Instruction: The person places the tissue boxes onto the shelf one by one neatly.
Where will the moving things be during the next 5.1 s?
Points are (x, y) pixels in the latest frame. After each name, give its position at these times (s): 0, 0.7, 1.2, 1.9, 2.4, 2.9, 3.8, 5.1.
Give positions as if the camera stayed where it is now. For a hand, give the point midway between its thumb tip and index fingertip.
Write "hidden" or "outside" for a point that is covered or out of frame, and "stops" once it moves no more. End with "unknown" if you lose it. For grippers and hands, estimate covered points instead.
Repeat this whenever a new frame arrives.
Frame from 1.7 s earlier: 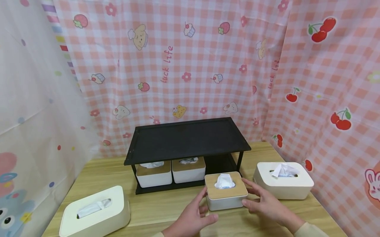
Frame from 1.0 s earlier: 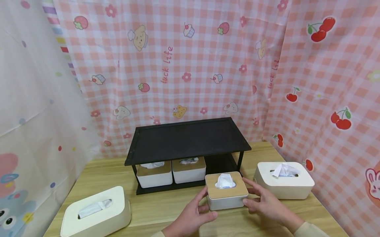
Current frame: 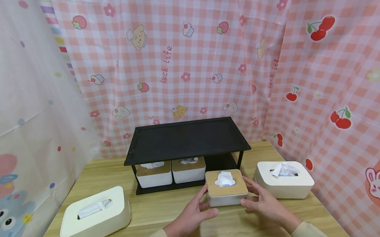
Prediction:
white tissue box with wooden lid: (226, 188) (227, 178) (227, 178) (226, 176) (225, 174) (225, 173) (224, 170) (222, 166)
left hand: (211, 191) (212, 181) (213, 182) (213, 182) (213, 181) (213, 180) (213, 178) (213, 174)
right hand: (238, 185) (237, 177) (238, 176) (239, 176) (238, 176) (238, 175) (237, 174) (233, 170)

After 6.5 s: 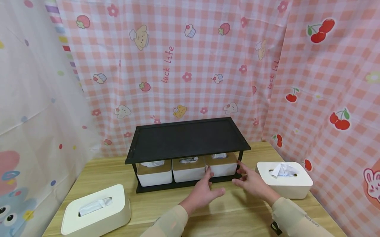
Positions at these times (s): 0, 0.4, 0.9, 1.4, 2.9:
left hand: (215, 174) (215, 177) (209, 181) (193, 184) (130, 181)
right hand: (231, 169) (231, 169) (231, 173) (224, 176) (177, 189)

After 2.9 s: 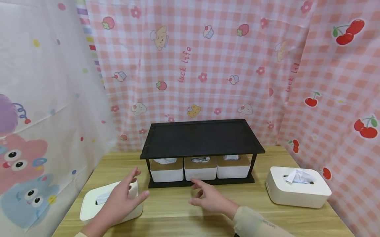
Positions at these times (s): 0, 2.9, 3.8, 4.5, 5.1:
long cream tissue box: (110, 202) (112, 204) (138, 204) (154, 204) (174, 202)
left hand: (145, 175) (89, 203) (116, 199) (132, 200) (154, 199)
right hand: (189, 186) (154, 198) (162, 194) (178, 188) (198, 188)

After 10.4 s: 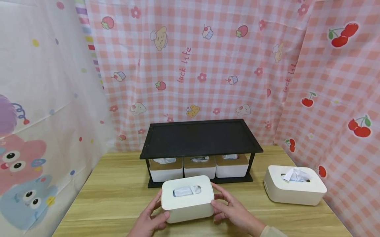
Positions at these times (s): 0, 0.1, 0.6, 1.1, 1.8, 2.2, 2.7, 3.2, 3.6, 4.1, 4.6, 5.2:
long cream tissue box: (188, 199) (188, 198) (187, 193) (183, 183) (177, 159) (177, 154) (174, 150) (172, 147) (169, 145) (167, 144) (167, 142) (168, 140)
left hand: (166, 196) (166, 195) (164, 192) (159, 183) (150, 154) (151, 146) (151, 146) (150, 146) (148, 143) (147, 141) (146, 139) (144, 137)
right hand: (210, 188) (210, 187) (209, 182) (207, 172) (203, 149) (201, 145) (197, 143) (194, 142) (191, 142) (189, 141) stops

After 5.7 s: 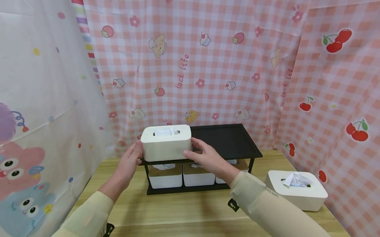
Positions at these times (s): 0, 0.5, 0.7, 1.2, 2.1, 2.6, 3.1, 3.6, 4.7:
left hand: (142, 139) (144, 137) (145, 137) (145, 136) (144, 145) (134, 168) (162, 189) (182, 194) (217, 205)
right hand: (186, 143) (186, 142) (187, 143) (186, 143) (187, 153) (206, 173) (228, 191) (248, 188) (293, 162)

